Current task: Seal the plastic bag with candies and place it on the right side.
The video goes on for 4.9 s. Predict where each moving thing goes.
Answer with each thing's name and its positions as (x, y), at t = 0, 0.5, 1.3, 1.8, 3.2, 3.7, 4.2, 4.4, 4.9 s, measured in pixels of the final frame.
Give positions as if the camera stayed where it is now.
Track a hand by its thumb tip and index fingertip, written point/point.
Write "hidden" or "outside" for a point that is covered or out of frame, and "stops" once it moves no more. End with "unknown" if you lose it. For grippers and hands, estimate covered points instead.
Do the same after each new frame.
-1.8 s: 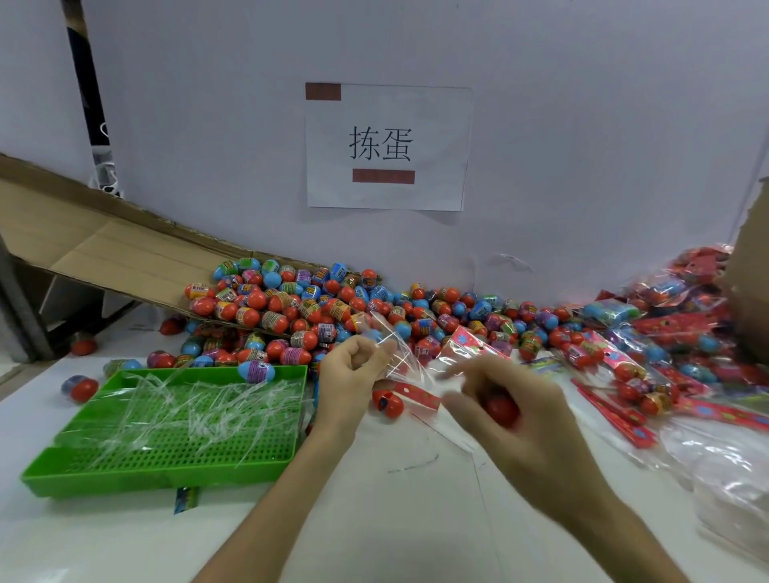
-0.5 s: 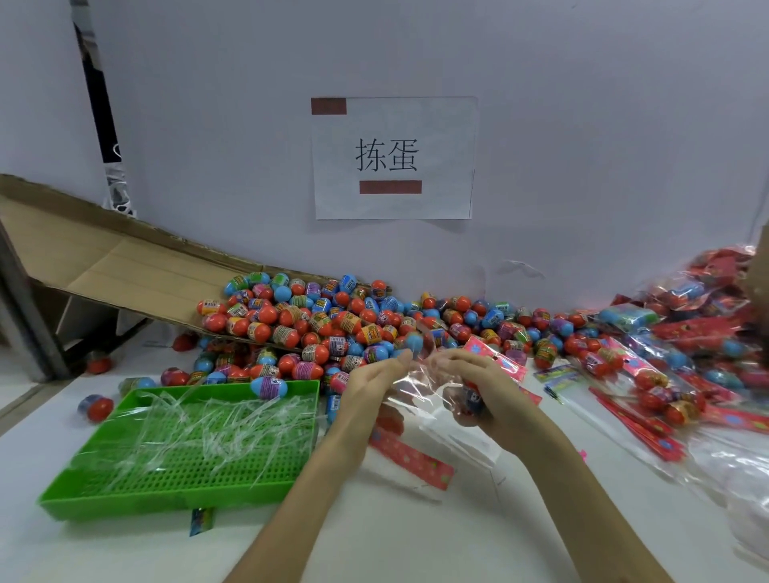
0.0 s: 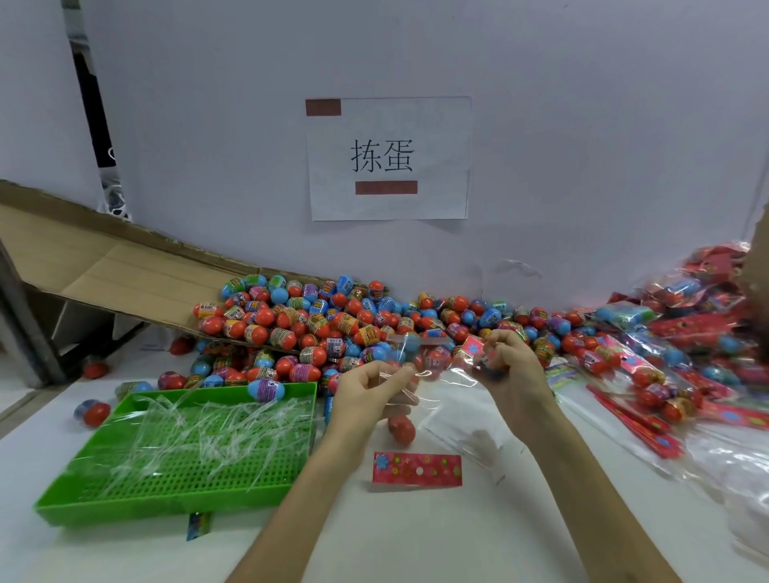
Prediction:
clear plastic bag with red header: (427, 415) (427, 417) (420, 439) (421, 444) (419, 428) (419, 428) (414, 432) (413, 434) (407, 429)
red egg candy with dark blue wrapper: (485, 356) (456, 335) (446, 350) (440, 357) (444, 338) (433, 342) (426, 370) (429, 370) (424, 378)
left hand: (409, 368)/(410, 375) (412, 368)/(415, 377) (418, 377)/(417, 390) (422, 377)/(413, 394) (409, 370)/(410, 373) (410, 372)/(411, 378) (410, 375)/(410, 379) (407, 375)/(409, 376) (400, 369)/(406, 370)
right hand: (483, 368)/(485, 348) (459, 337)/(467, 322) (449, 348)/(454, 336) (437, 356)/(440, 346) (456, 338)/(458, 328) (440, 347)/(443, 335) (434, 360)/(430, 355) (438, 356)/(429, 354) (416, 398)/(414, 364)

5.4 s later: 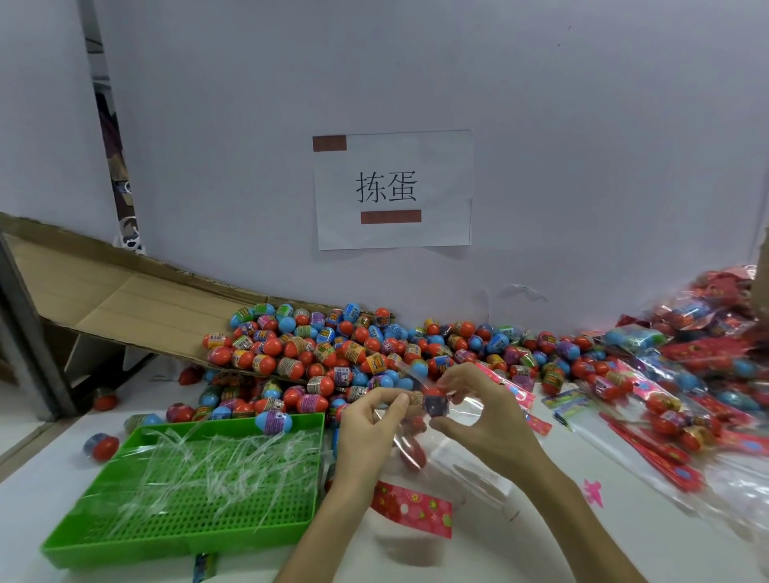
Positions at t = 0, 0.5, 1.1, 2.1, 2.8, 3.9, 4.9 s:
clear plastic bag with red header: (418, 457) (406, 448) (409, 455) (415, 441) (424, 438) (368, 389) (403, 413)
red egg candy with dark blue wrapper: (435, 402) (423, 424) (422, 460) (434, 450) (436, 448) (386, 393) (414, 416)
left hand: (404, 397)/(411, 395) (412, 405)/(412, 393) (422, 406)/(424, 397) (418, 394)/(416, 425) (428, 400)/(427, 422) (343, 367)/(360, 368) (391, 378)/(399, 381)
right hand: (429, 422)/(438, 390) (423, 419)/(431, 413) (421, 440)/(429, 437) (430, 424)/(430, 431) (436, 412)/(432, 424) (375, 399)/(395, 368) (466, 358)/(463, 344)

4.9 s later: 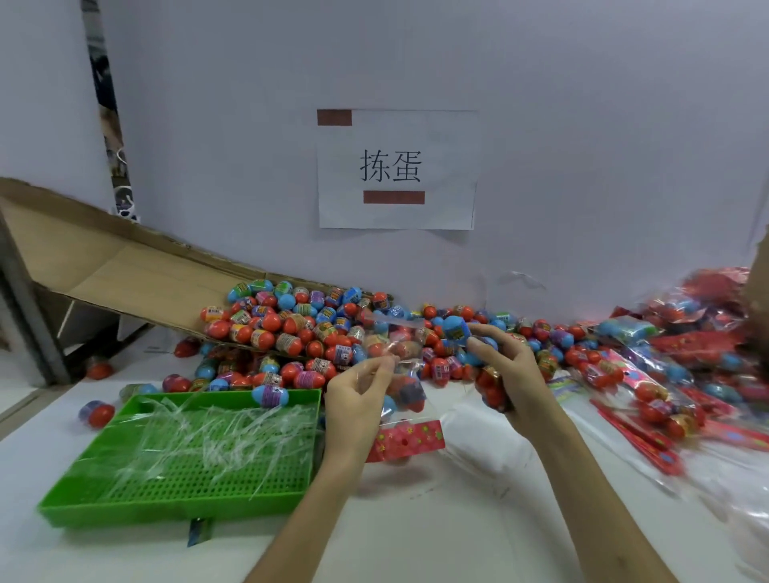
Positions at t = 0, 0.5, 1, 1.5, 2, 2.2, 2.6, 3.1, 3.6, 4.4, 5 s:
clear plastic bag with red header: (400, 391) (412, 404) (417, 417) (419, 419) (415, 409) (415, 410) (415, 417) (417, 420) (432, 468) (417, 410) (394, 395)
red egg candy with dark blue wrapper: (411, 394) (422, 408) (436, 426) (432, 428) (428, 416) (432, 416) (433, 423) (433, 434) (452, 478) (436, 420) (408, 399)
blue egg candy with blue wrapper: (455, 328) (438, 334) (425, 378) (409, 378) (409, 401) (414, 406) (412, 416) (408, 428) (426, 463) (409, 417) (379, 401)
blue egg candy with purple wrapper: (481, 350) (478, 340) (461, 360) (471, 349) (452, 338) (443, 343) (415, 368) (421, 398) (458, 443) (421, 389) (389, 372)
red egg candy with blue patterned wrapper: (496, 398) (485, 395) (489, 414) (496, 403) (489, 397) (481, 399) (475, 414) (488, 382) (471, 396) (411, 360) (408, 368)
red egg candy with yellow wrapper: (488, 380) (478, 385) (467, 390) (486, 377) hidden hidden hidden (490, 356) (492, 348) (497, 312) (501, 291)
left hand: (390, 356)/(398, 360) (420, 374)/(415, 360) (439, 391)/(430, 377) (421, 382)/(427, 377) (411, 372)/(422, 369) (426, 373)/(426, 362) (426, 372)/(424, 366) (422, 381)/(428, 377) (464, 421)/(470, 401) (406, 359)/(412, 358) (381, 350)/(383, 353)
right hand: (465, 339)/(463, 326) (452, 336)/(452, 324) (437, 366)/(426, 361) (469, 354)/(443, 345) (452, 339)/(461, 323) (438, 345)/(449, 326) (426, 352)/(418, 347) (491, 356)/(480, 337) (478, 341)/(468, 334) (466, 349)/(443, 347) (514, 315)/(502, 305)

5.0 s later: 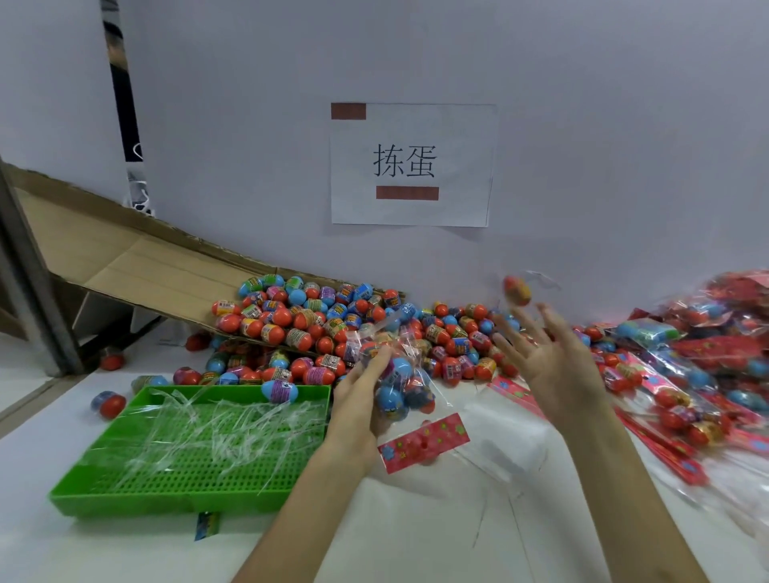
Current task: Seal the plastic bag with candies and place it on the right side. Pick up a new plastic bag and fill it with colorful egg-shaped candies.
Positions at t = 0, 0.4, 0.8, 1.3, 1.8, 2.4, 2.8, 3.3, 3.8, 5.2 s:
clear plastic bag with red header: (405, 394) (418, 400) (437, 387) (432, 399) (448, 393) (447, 401) (443, 406) (445, 406) (430, 392) (416, 398)
red egg candy with dark blue wrapper: (419, 398) (438, 398) (458, 399) (452, 418) (464, 404) (466, 413) (462, 421) (466, 419) (446, 403) (433, 414)
blue egg candy with blue wrapper: (389, 399) (411, 409) (431, 401) (431, 395) (432, 388) (436, 400) (426, 413) (427, 421) (415, 408) (399, 415)
blue egg candy with purple wrapper: (400, 370) (424, 375) (446, 367) (440, 376) (464, 368) (459, 380) (451, 387) (455, 387) (434, 375) (434, 380)
red egg candy with blue patterned wrapper: (420, 367) (418, 373) (416, 378) (410, 375) hidden hidden hidden hidden hidden (407, 383)
left hand: (393, 348)/(394, 351) (426, 352)/(418, 354) (440, 393)/(428, 363) (438, 403)/(426, 360) (451, 409)/(441, 381) (450, 402)/(447, 381) (445, 413)/(447, 385) (443, 371)/(431, 366) (416, 363)/(415, 365) (400, 352)/(413, 353)
right hand: (531, 315)/(518, 304) (407, 375)/(410, 355) (429, 372)/(438, 346) (417, 386)/(425, 355) (441, 351)/(448, 331) (439, 347)/(444, 332) (432, 360)/(438, 340) (433, 352)/(443, 331) (437, 362)/(439, 363) (442, 347)/(441, 343)

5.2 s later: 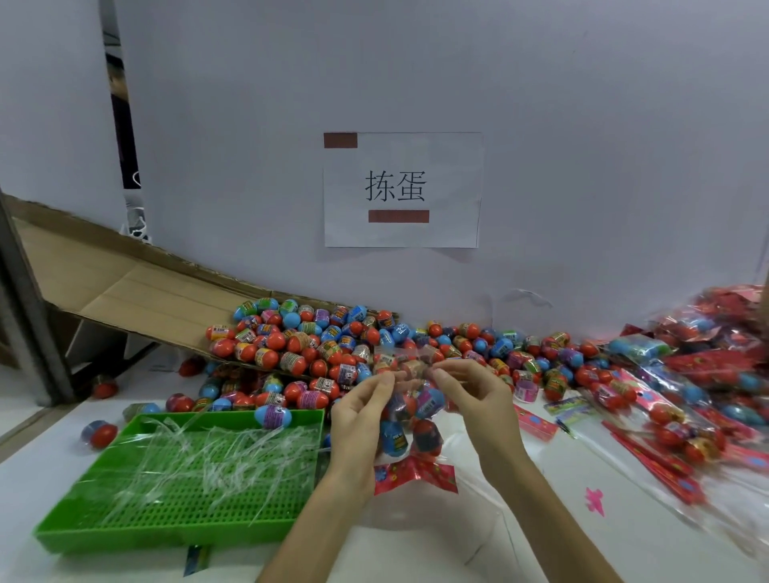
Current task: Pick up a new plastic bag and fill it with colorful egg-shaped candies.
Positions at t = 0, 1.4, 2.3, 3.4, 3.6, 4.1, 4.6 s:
clear plastic bag with red header: (410, 421) (416, 441) (422, 464) (399, 439) (401, 440) (404, 433) (412, 430)
red egg candy with dark blue wrapper: (427, 436) (432, 461) (437, 477) (405, 456) (406, 457) (419, 449) (428, 449)
blue egg candy with blue wrapper: (393, 439) (401, 459) (411, 474) (381, 461) (382, 462) (386, 452) (397, 447)
blue egg candy with purple wrapper: (427, 402) (429, 427) (439, 445) (406, 423) (407, 422) (419, 414) (429, 415)
red egg candy with blue patterned wrapper: (400, 405) (404, 425) hidden hidden hidden (391, 420) (398, 417)
thin clear adhesive backing strip: hidden (456, 406) hidden (529, 413) (528, 423) hidden hidden
left hand: (393, 374)/(406, 375) (395, 390)/(403, 382) (413, 400)/(435, 393) (370, 387)/(383, 374) (368, 387)/(380, 373) (375, 385)/(381, 368) (388, 377)/(395, 355)
right hand: (435, 368)/(434, 364) (430, 391)/(433, 383) (421, 390)/(419, 386) (533, 384)/(524, 385) (540, 409)/(518, 391) (461, 381)/(447, 376) (426, 397)/(416, 390)

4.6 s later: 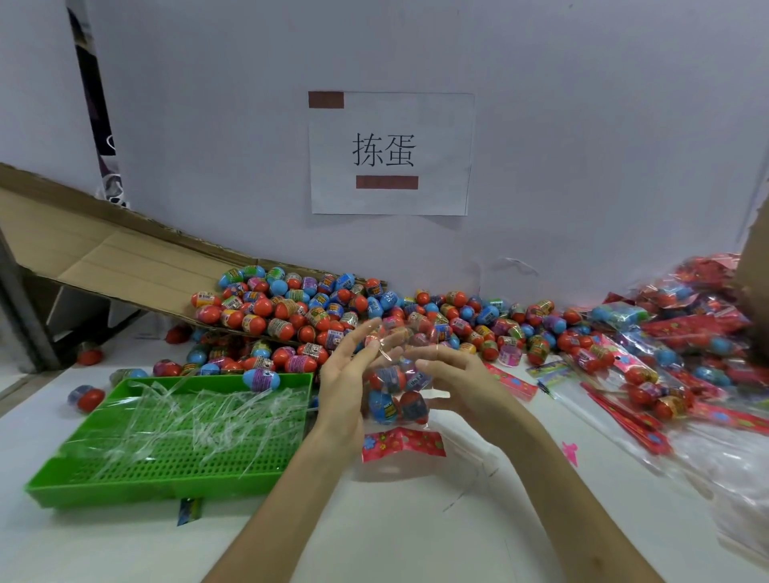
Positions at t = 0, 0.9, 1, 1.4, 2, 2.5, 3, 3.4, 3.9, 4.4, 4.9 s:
clear plastic bag with red header: (398, 391) (418, 379) (419, 379) (426, 391) (413, 371) (415, 385) (407, 374) (406, 373) (406, 372) (410, 361) (408, 358)
red egg candy with dark blue wrapper: (413, 408) (433, 391) (433, 390) (437, 390) (427, 373) (426, 382) (420, 369) (419, 368) (423, 365) (427, 362) (426, 357)
blue egg candy with blue wrapper: (383, 406) (402, 391) (402, 391) (406, 395) (392, 382) (397, 389) (390, 380) (388, 379) (393, 375) (396, 366) (396, 365)
blue egg candy with purple wrapper: (415, 376) (433, 363) (435, 362) (434, 362) (419, 337) (425, 354) (418, 341) (416, 343) hidden hidden hidden
red egg candy with blue patterned wrapper: (384, 379) (408, 366) (409, 365) (407, 367) hidden hidden hidden hidden hidden hidden hidden
left hand: (375, 340)/(382, 319) (404, 351)/(418, 332) (402, 349)/(418, 327) (400, 347)/(418, 345) (373, 347)/(373, 361) (387, 361)/(394, 376) (374, 353)/(370, 364) (366, 329)/(381, 358) (392, 357)/(384, 343) (395, 345)/(410, 332) (386, 344)/(400, 345)
right hand: (412, 359)/(402, 353) (433, 347)/(422, 339) (434, 346)/(422, 337) (439, 346)/(427, 344) (450, 365)/(460, 368) (440, 336)/(445, 365) (430, 346)/(430, 369) (425, 345)/(427, 368) (416, 347)/(399, 378) (424, 346)/(405, 353) (434, 339)/(403, 334)

